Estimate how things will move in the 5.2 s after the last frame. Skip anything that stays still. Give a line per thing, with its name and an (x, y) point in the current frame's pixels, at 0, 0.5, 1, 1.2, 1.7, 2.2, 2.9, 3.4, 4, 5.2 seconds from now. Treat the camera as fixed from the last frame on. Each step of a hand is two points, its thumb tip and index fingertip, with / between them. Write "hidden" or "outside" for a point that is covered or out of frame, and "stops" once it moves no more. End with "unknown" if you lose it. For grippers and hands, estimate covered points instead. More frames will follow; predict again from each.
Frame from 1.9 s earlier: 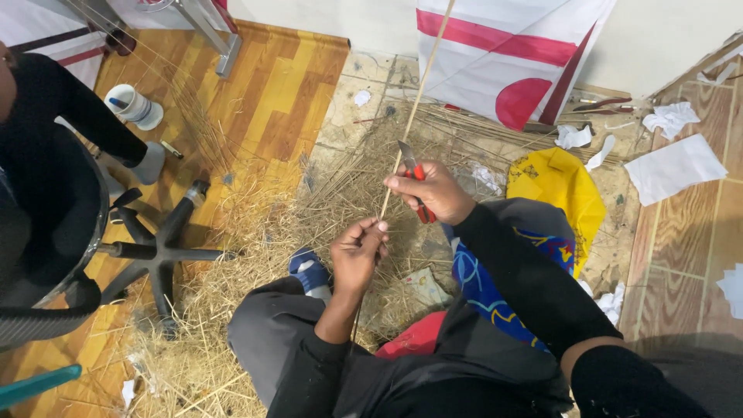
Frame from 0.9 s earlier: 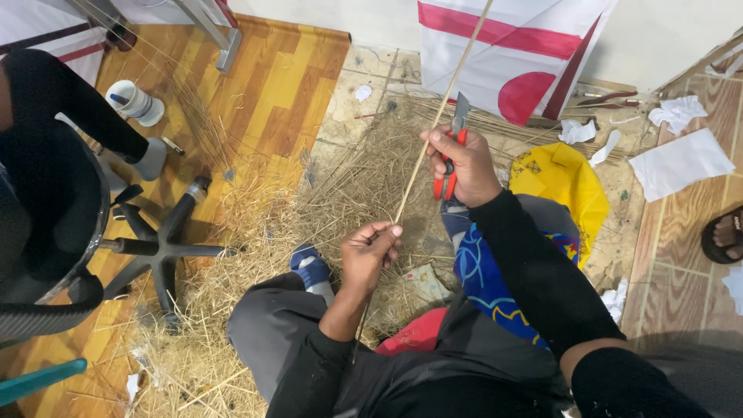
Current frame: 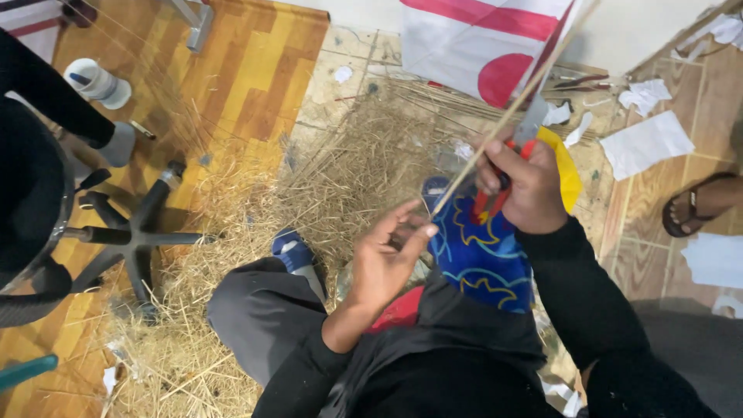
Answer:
thin bamboo stick: (474, 160) (497, 199) (475, 231) (471, 231) (473, 229) (467, 231) (466, 218) (461, 220) (463, 217) (452, 225)
red utility knife: (509, 163) (542, 195) (516, 221) (509, 222) (511, 227) (509, 228) (482, 245) (488, 246) (481, 248) (481, 246)
left hand: (431, 229)/(417, 203) (455, 254)/(461, 240) (405, 245)/(405, 241) (417, 242)/(413, 243) (454, 264)/(452, 254) (450, 262)/(447, 253) (444, 250)/(447, 249) (446, 252)/(445, 248) (447, 250)/(446, 249) (430, 268)/(431, 271)
right hand: (492, 139)/(480, 142) (528, 176)/(514, 175) (501, 202)/(490, 201) (494, 206)/(483, 204) (493, 210)/(481, 207) (490, 209)/(480, 207) (474, 249)/(466, 234) (477, 245)/(472, 230) (469, 252)/(461, 236) (472, 249)/(462, 244)

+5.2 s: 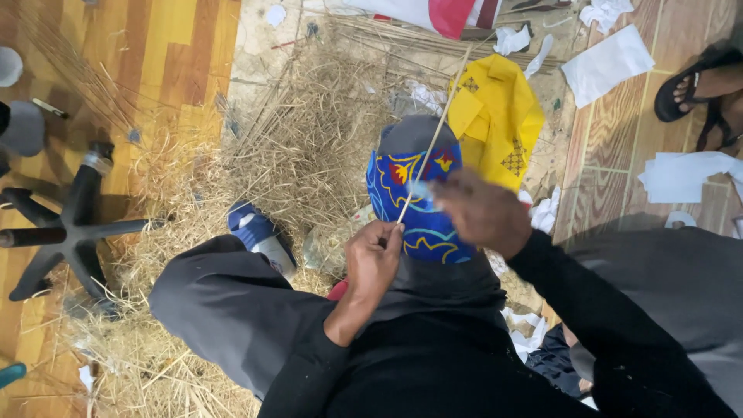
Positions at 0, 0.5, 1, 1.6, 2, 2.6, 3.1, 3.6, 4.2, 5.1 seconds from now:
red utility knife: (450, 197) (447, 196) (511, 94) (435, 228) (442, 215) (514, 89) (475, 194) (459, 216) (443, 218) (464, 177)
left hand: (400, 228)/(402, 231) (397, 242)/(398, 244) stops
right hand: (441, 202)/(431, 197) (443, 195)/(430, 187) (498, 95)/(498, 91) (434, 219)/(428, 213) (437, 220)/(427, 213) (510, 82)/(503, 75) (464, 191)/(460, 179) (451, 218)/(441, 201) (435, 223)/(424, 212) (454, 189)/(441, 177)

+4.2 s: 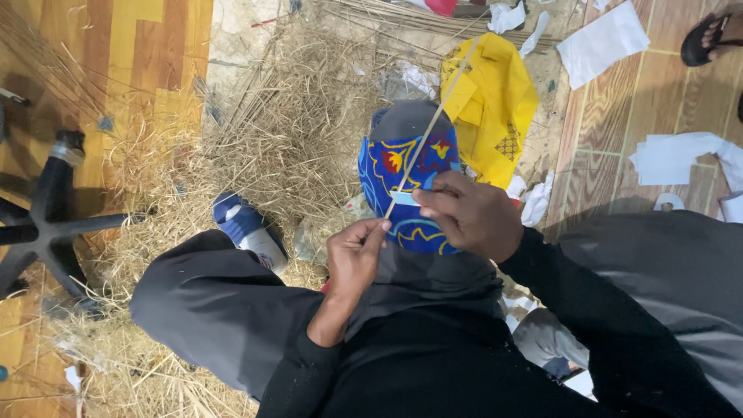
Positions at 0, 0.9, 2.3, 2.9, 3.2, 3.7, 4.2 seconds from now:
thin bamboo stick: (410, 166) (410, 170) (411, 172) (414, 171) (416, 175) (437, 177) (425, 177)
red utility knife: (432, 204) (453, 160) (446, 178) (429, 215) (454, 211) (465, 194) (440, 203)
left hand: (387, 226)/(391, 228) (389, 228)/(390, 230) (389, 230)/(391, 231) (390, 232)/(389, 231) (396, 235)/(391, 235) (406, 248)/(405, 247) (399, 241)/(398, 242)
right hand: (425, 210)/(413, 198) (443, 173)/(429, 161) (441, 190)/(426, 183) (429, 211)/(413, 204) (440, 217)/(431, 197) (434, 198)/(434, 201) (430, 213)/(434, 182)

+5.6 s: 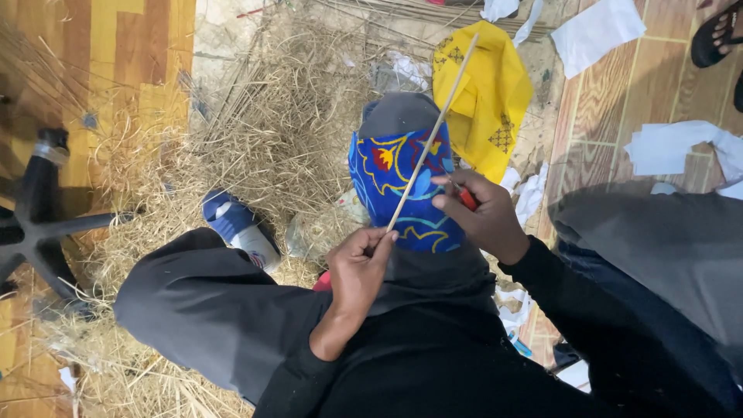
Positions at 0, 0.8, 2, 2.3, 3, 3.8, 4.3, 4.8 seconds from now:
thin bamboo stick: (414, 175) (416, 175) (416, 175) (417, 176) (415, 175) (417, 178) (406, 233) (248, 106)
red utility knife: (464, 196) (435, 211) (519, 85) (430, 217) (447, 200) (521, 78) (476, 194) (451, 215)
left hand: (393, 234)/(390, 232) (392, 233)/(393, 236) (389, 237)/(389, 239) (393, 235)/(391, 239) (392, 233)/(388, 237) (391, 239)/(388, 239) (399, 246)/(399, 243) (344, 173)/(353, 173)
right hand: (435, 201)/(435, 185) (421, 220)/(417, 206) (510, 93)/(511, 82) (425, 224)/(416, 212) (432, 202)/(436, 195) (514, 74)/(514, 65) (464, 198)/(465, 183) (428, 227)/(427, 214)

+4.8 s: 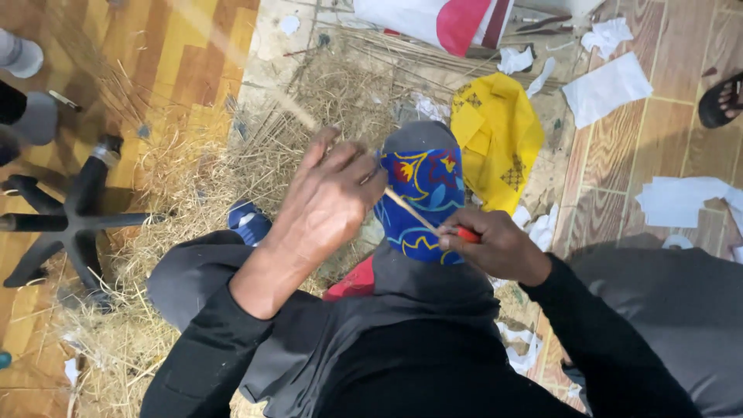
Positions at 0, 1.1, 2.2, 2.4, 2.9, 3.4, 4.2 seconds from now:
thin bamboo stick: (304, 117) (436, 159) (438, 167) (439, 170) (434, 176) (438, 175) (442, 163)
red utility knife: (464, 233) (444, 222) (452, 204) (442, 220) (463, 182) (466, 183) (454, 194)
left hand: (375, 177)/(383, 179) (407, 218)/(411, 218) (405, 228)/(408, 229) (402, 232)/(405, 234) (398, 241)/(401, 241) (405, 229)/(407, 229) (388, 257)/(390, 251)
right hand: (442, 242)/(443, 231) (436, 225)/(428, 211) (440, 211)/(436, 205) (437, 214)/(434, 214) (456, 185)/(446, 174) (466, 190)/(440, 184) (452, 194)/(441, 186)

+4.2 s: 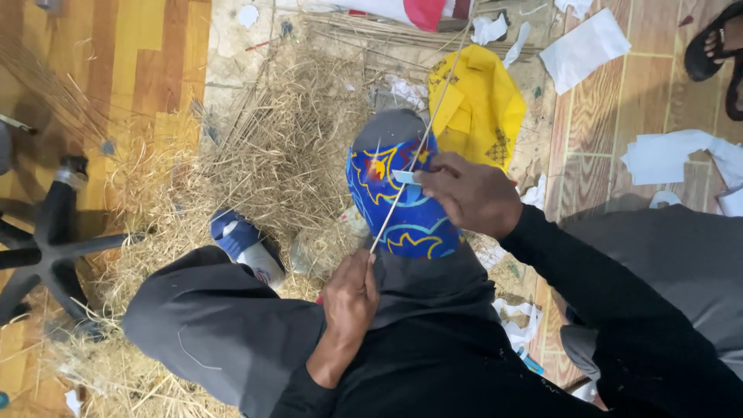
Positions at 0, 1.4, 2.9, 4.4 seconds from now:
thin bamboo stick: (418, 151) (414, 156) (390, 184) (393, 182)
red utility knife: (434, 182) (532, 35) (413, 219) (407, 224)
left hand: (374, 256)/(375, 250) (368, 266)/(368, 253) (363, 245)/(368, 242) (369, 254)/(374, 252)
right hand: (432, 183)/(420, 176) (523, 33)/(521, 31) (401, 221)/(391, 207) (397, 232)/(385, 220)

